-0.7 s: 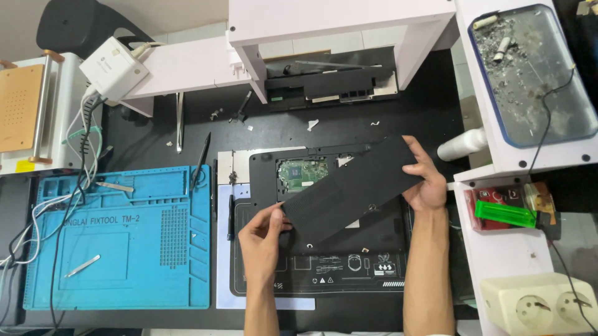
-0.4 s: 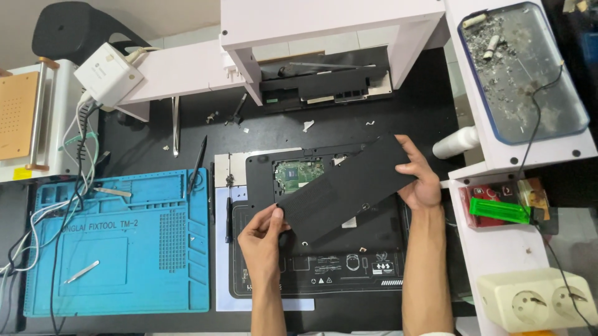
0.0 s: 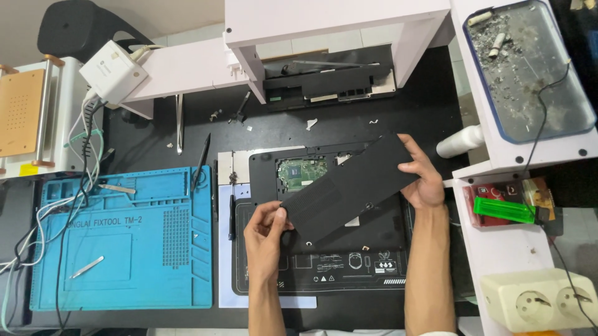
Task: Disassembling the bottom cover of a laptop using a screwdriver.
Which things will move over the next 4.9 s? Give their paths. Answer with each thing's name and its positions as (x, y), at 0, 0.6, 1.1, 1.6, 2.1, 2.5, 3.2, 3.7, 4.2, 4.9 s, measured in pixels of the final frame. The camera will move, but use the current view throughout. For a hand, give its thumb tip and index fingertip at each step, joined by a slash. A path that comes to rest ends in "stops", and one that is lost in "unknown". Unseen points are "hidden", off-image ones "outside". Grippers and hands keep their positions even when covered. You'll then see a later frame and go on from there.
black laptop bottom cover panel: (350, 189) (351, 190) (351, 191) (336, 182) (328, 190) (326, 184) (332, 171) stops
left hand: (284, 209)/(286, 205) (283, 209)/(287, 207) (286, 211)/(286, 208) (267, 210)/(263, 206) (253, 225)/(261, 222) (262, 225)/(260, 211) (274, 168)/(272, 152) (273, 165)/(271, 152) stops
right hand: (406, 165)/(392, 136) (405, 165)/(391, 139) (405, 166)/(392, 138) (387, 169)/(390, 163) (378, 180)/(376, 176) (377, 175)/(377, 163) (387, 153)/(388, 139) (384, 154)/(384, 142) stops

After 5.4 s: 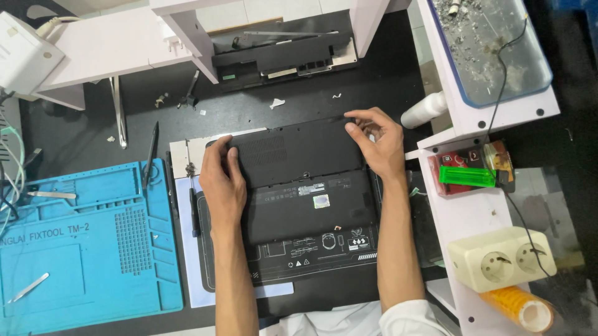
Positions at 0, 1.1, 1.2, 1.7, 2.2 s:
left hand: (231, 149)/(228, 138) (242, 152)/(233, 139) (244, 151)/(233, 139) (244, 153)/(234, 140) (243, 163)/(233, 144)

